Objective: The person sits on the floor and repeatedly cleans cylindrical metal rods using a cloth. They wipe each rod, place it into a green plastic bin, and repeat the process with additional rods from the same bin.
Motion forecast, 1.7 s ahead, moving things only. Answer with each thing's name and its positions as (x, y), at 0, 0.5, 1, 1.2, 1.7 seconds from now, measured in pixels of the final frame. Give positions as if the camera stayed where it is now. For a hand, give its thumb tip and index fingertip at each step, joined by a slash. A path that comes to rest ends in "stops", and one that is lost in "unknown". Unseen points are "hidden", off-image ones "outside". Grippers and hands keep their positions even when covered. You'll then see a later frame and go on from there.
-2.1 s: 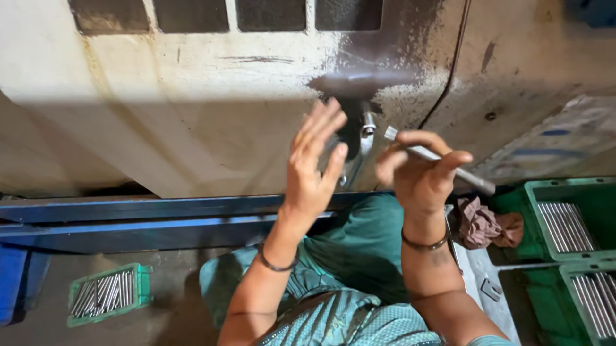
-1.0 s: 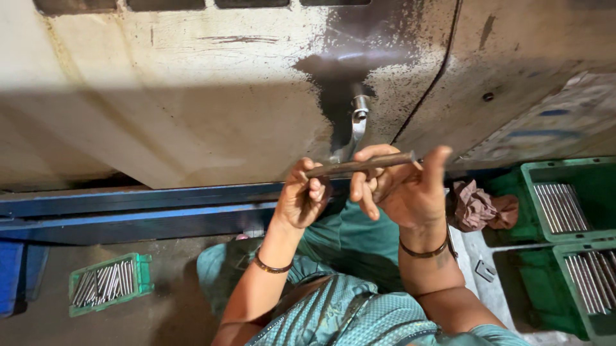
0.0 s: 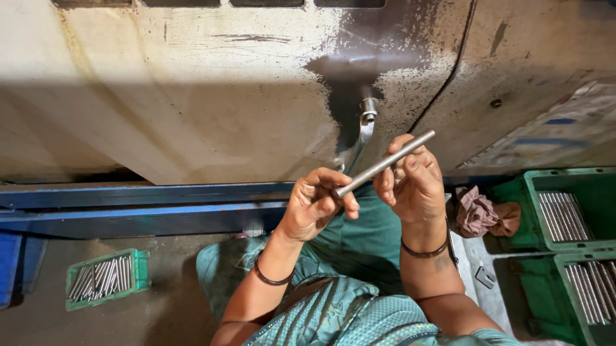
plain steel rod: (385, 163) (397, 156) (492, 130) (549, 73) outside
left hand: (326, 204)/(344, 184) (334, 180)/(350, 177) (357, 137)/(364, 124) (372, 97)/(393, 77) outside
right hand: (412, 158)/(395, 149) (418, 151)/(393, 150) (519, 149)/(475, 112) (553, 95)/(549, 42) outside

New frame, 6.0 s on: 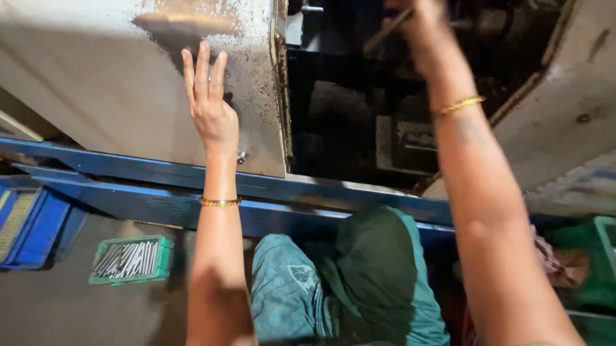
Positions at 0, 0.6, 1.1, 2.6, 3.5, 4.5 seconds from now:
plain steel rod: (393, 26) (320, 43) (344, 39) (314, 18) (314, 18) (319, 33)
steel rod with machined tip: (311, 9) (314, 15) (355, 23) (313, 43) (311, 43) hidden
sliding machine door with handle: (125, 72) (143, 56) (143, 56) (143, 56) (143, 56) (166, 94)
left hand: (210, 89)/(224, 53) (208, 93)/(220, 62) (211, 94)/(222, 66) (213, 98)/(224, 72) (213, 97)/(223, 71) (215, 97)/(207, 69)
right hand: outside outside (390, 7)/(361, 7) (296, 38)/(333, 10) (293, 34)/(332, 5) (601, 92)/(593, 94)

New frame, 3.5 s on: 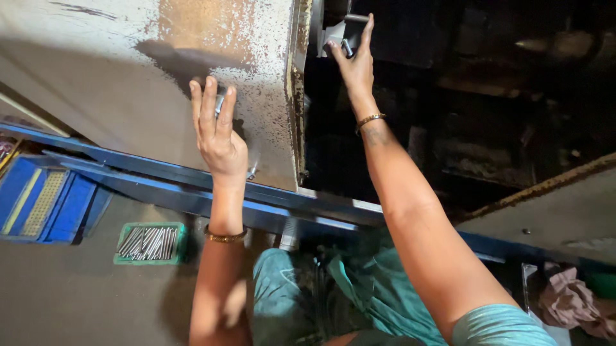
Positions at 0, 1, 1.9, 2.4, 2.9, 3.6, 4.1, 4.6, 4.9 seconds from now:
plain steel rod: (356, 18) (364, 43) hidden hidden hidden hidden hidden hidden hidden
steel rod with machined tip: (347, 49) hidden outside (567, 304) (513, 303) (451, 302) (413, 309) (413, 296) (420, 321)
sliding machine door with handle: (135, 82) (156, 94) (280, 86) (320, 99) (322, 137) stops
left hand: (221, 118)/(234, 89) (222, 121)/(212, 89) (405, 171)/(422, 134) (474, 184)/(506, 155) (429, 279)/(440, 259) (428, 324)/(429, 301) (415, 308)/(415, 301) (402, 303)/(401, 272) (430, 338)/(435, 324)
right hand: (325, 36)/outside outside outside (563, 311)/(552, 262) outside (445, 323)/(463, 273) (415, 332)/(430, 270) (414, 315)/(407, 292) (396, 302)/(391, 289)

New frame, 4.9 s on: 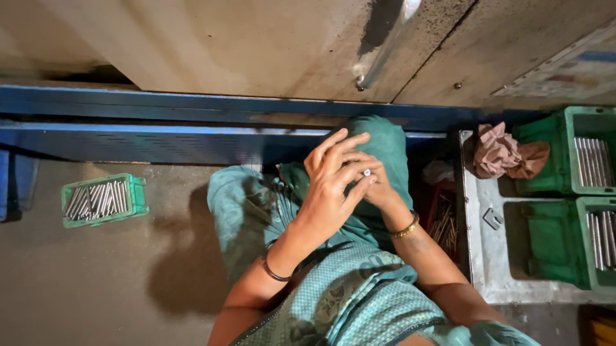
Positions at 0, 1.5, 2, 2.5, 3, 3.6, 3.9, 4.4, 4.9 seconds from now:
steel rod with machined tip: (367, 175) (460, 124) (489, 164) (555, 207) (552, 207) (506, 173) (450, 158) (433, 150) (428, 148)
small metal snap gauge: (492, 218) (492, 218) (492, 218) (493, 219) (486, 222) (463, 153) (427, 139) (421, 139) (418, 138)
left hand: (374, 180)/(376, 164) (403, 180)/(415, 170) (475, 172)/(484, 169) (489, 225)/(493, 217) (480, 221)/(485, 216) (468, 141)/(466, 151) (433, 119)/(430, 135) (428, 116)/(423, 135) (425, 115)/(422, 134)
right hand: (349, 173)/(342, 163) (471, 154)/(470, 142) (485, 169)/(491, 155) (545, 216)/(553, 208) (543, 210)/(547, 208) (503, 176)/(498, 170) (450, 159)/(446, 152) (431, 151)/(426, 150) (426, 148)/(419, 151)

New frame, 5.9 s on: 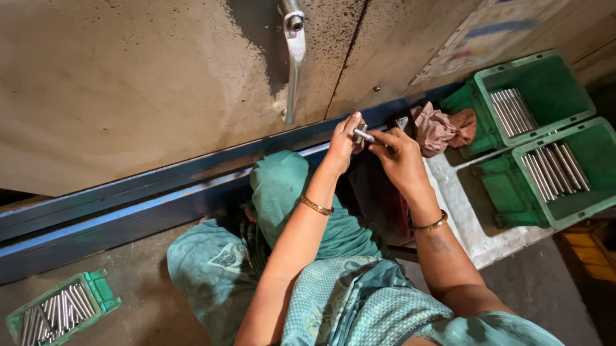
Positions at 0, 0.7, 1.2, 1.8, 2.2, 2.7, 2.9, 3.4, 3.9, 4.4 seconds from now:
steel rod with machined tip: (376, 141) (386, 138) (440, 152) (456, 155) (408, 158) (396, 166) (399, 165) (417, 161) (421, 162) (406, 157)
small metal snap gauge: (359, 135) (364, 129) (422, 157) (464, 187) stops
left hand: (357, 113)/(358, 131) (357, 112)/(365, 125) (417, 142)/(412, 144) (414, 146)/(411, 139) (399, 168)/(390, 136) (386, 169)/(381, 160) (381, 170)/(379, 159) (383, 170)/(379, 157) (404, 184)/(394, 171) (391, 174)/(391, 159)
right hand: (371, 148)/(372, 132) (382, 146)/(383, 135) (425, 161)/(436, 155) (451, 164)/(456, 153) (410, 166)/(408, 150) (402, 176)/(396, 157) (405, 175)/(398, 157) (420, 170)/(417, 151) (423, 172)/(420, 152) (584, 173)/(580, 159)

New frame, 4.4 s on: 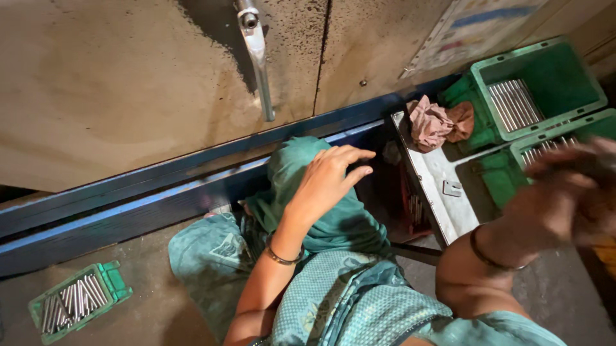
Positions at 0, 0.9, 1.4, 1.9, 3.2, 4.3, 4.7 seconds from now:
steel rod with machined tip: (386, 154) (360, 145) (368, 156) (372, 158) (375, 156) (573, 76) (549, 70)
left hand: (370, 172)/(370, 156) (364, 151)/(356, 136) (373, 158)/(364, 147) (385, 160)/(370, 146) (374, 149)/(371, 146) (516, 141)/(528, 113) (510, 144)/(512, 104)
right hand: (560, 172)/(556, 157) (362, 155)/(357, 142) (363, 161)/(355, 151) (367, 161)/(357, 151) (367, 158)/(360, 149) (569, 74)/(575, 62) (545, 79)/(548, 67)

